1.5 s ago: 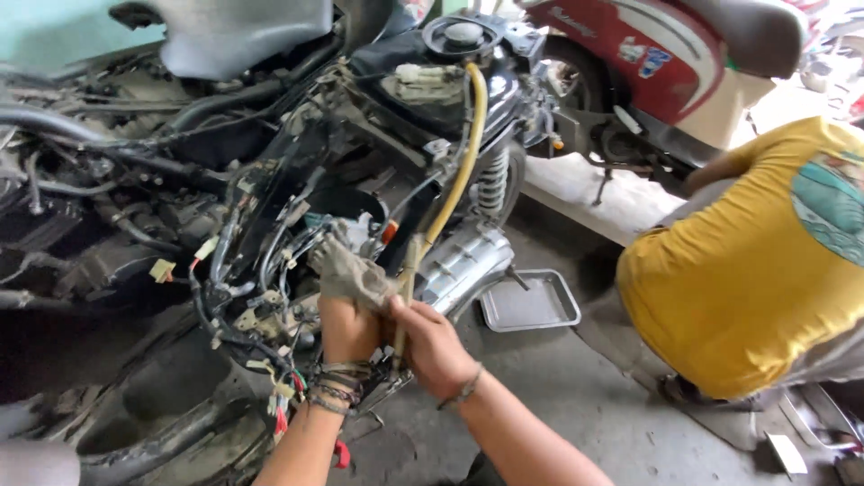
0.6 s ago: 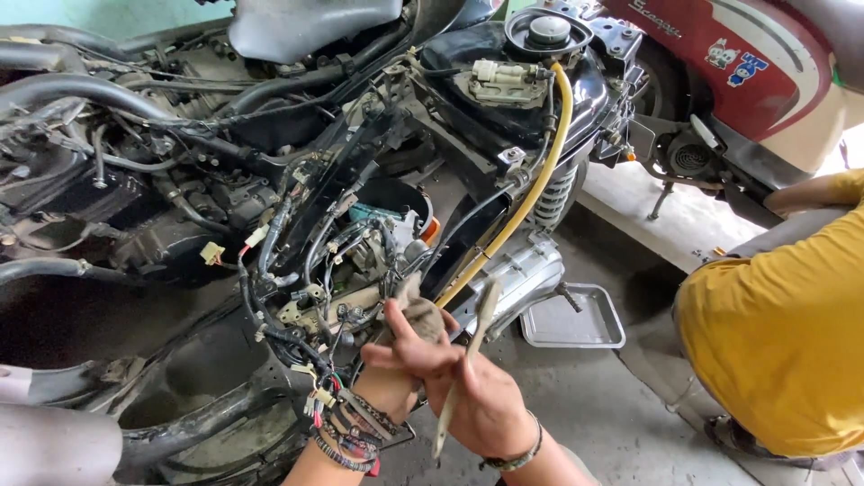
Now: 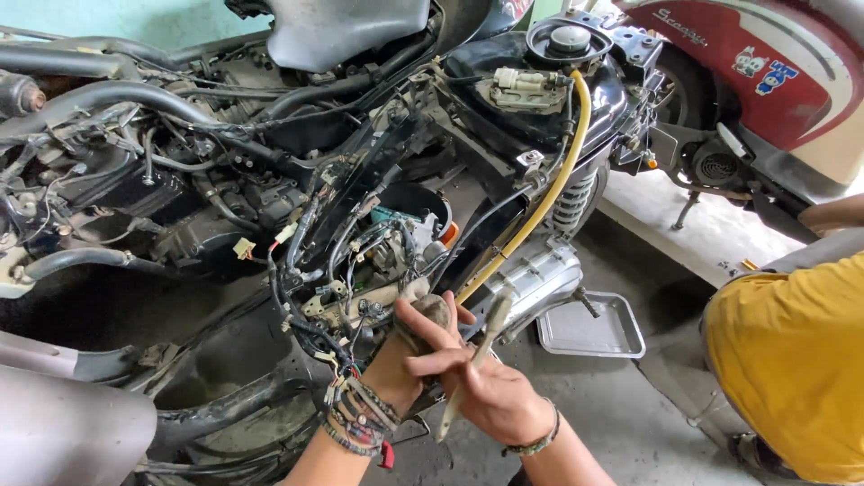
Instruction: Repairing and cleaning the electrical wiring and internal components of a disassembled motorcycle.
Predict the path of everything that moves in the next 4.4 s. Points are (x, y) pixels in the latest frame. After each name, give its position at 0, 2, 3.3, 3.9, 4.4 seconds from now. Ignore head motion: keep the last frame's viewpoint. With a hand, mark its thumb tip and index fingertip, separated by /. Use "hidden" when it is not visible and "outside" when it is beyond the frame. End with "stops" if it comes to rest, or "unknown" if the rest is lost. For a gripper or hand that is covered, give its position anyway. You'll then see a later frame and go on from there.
dirty gray rag: (429, 313) (440, 329) (481, 321) (448, 317) (499, 364)
old beige toothbrush: (473, 367) (471, 297) (563, 281) (516, 303) (592, 294)
left hand: (460, 327)/(451, 308) (454, 329)/(454, 308) (409, 289)/(424, 293) (387, 288)/(461, 280) (352, 302)/(468, 285)
right hand: (468, 356)/(419, 360) (438, 322)/(478, 266) (529, 304)/(523, 285) (448, 309)/(459, 288) (554, 282)/(542, 287)

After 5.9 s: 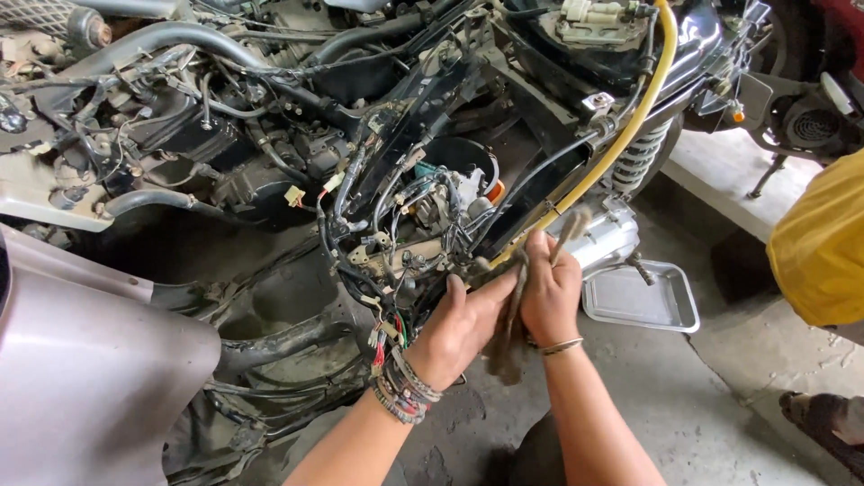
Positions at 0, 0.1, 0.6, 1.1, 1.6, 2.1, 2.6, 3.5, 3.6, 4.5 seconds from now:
dirty gray rag: (510, 331) (520, 322) (529, 271) (431, 273) (323, 316) (357, 329) (341, 345) hidden hidden (343, 340)
old beige toothbrush: (559, 244) (581, 234) (594, 252) (534, 290) (452, 297) (421, 319) (401, 308) (374, 318) (377, 302) (379, 300)
wiring harness with plastic connectors: (385, 336) (385, 336) (385, 336) (385, 336) (385, 336) (373, 315) (371, 330) (377, 340) (378, 335) (371, 326)
left hand: (468, 290)/(540, 262) (433, 274)/(546, 263) (525, 343)/(534, 277) (416, 261)/(435, 249) (349, 304)/(343, 285) (380, 333)/(374, 297) (358, 339)/(353, 345) (370, 333)/(361, 353) (372, 335)/(365, 349) (355, 329)/(356, 338)
right hand: (537, 235)/(520, 260) (549, 230)/(529, 255) (555, 241)/(538, 251) (505, 276)/(464, 269) (466, 305)/(457, 295) (430, 326)/(422, 318) (418, 317)/(394, 301) (406, 323)/(376, 306) (411, 322)/(375, 300) (412, 328)/(374, 302)

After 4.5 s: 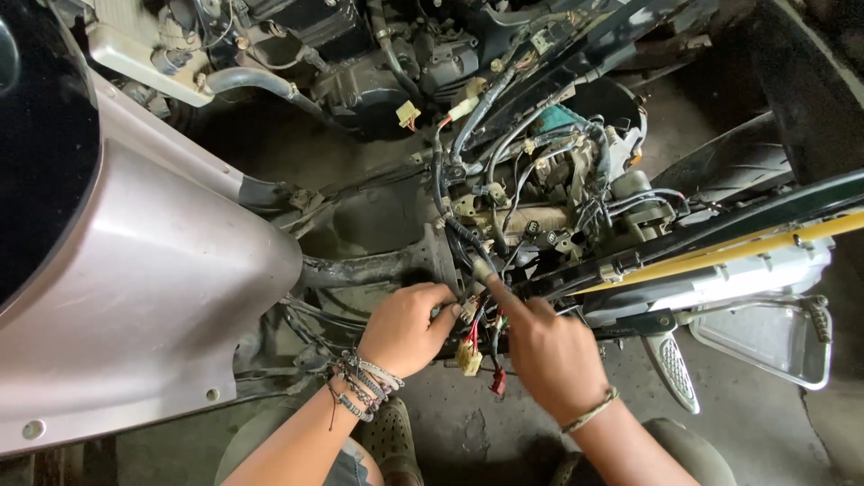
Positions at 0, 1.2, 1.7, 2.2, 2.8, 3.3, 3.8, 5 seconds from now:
dirty gray rag: (439, 312) (436, 331) (453, 330) (451, 328) (474, 439) (474, 437) (476, 453) (411, 368)
old beige toothbrush: (491, 279) (497, 344) (513, 343) (535, 347) (539, 338) (537, 364) (528, 375) (559, 340)
left hand: (456, 305)/(453, 313) (470, 354)/(451, 334) (477, 338)/(477, 342) (479, 342)/(461, 331) (511, 382)/(485, 377) (503, 383)/(487, 401) (507, 398)/(485, 418) (423, 375)/(404, 393)
right hand: (522, 323)/(485, 281) (533, 356)/(501, 348) (534, 344)/(515, 338) (569, 347)/(555, 330) (565, 334)/(552, 340) (560, 356)/(546, 364) (553, 362)/(538, 374) (591, 357)/(575, 340)

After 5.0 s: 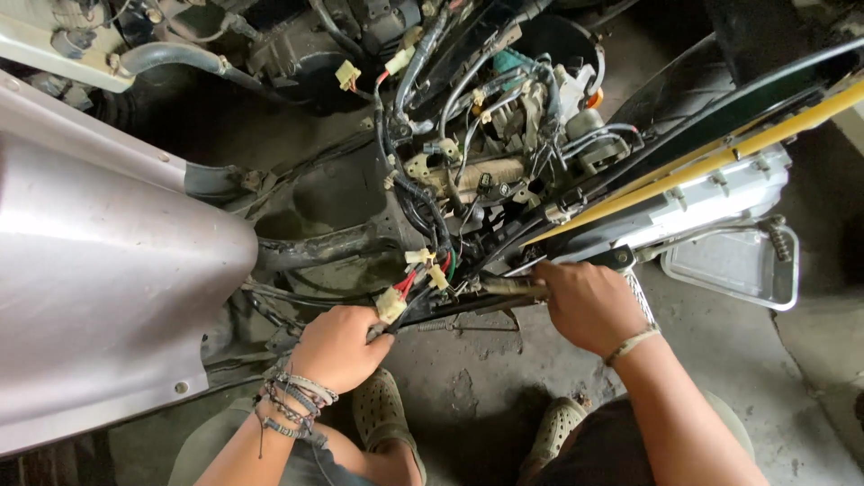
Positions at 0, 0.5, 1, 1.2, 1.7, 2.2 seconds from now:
dirty gray rag: (375, 331) hidden hidden hidden (526, 328) hidden
old beige toothbrush: (524, 286) (522, 298) (494, 309) (542, 307) (525, 332) (579, 309)
left hand: (387, 336)/(371, 356) (411, 324)/(394, 342) (457, 402)/(428, 397) (472, 386)/(467, 360) (513, 341)/(532, 319) (514, 336)/(525, 327)
right hand: (555, 299)/(539, 284) (553, 305)/(534, 292) (542, 331)/(513, 318) (554, 322)/(539, 307) (531, 339)/(528, 323) (578, 324)/(574, 311)

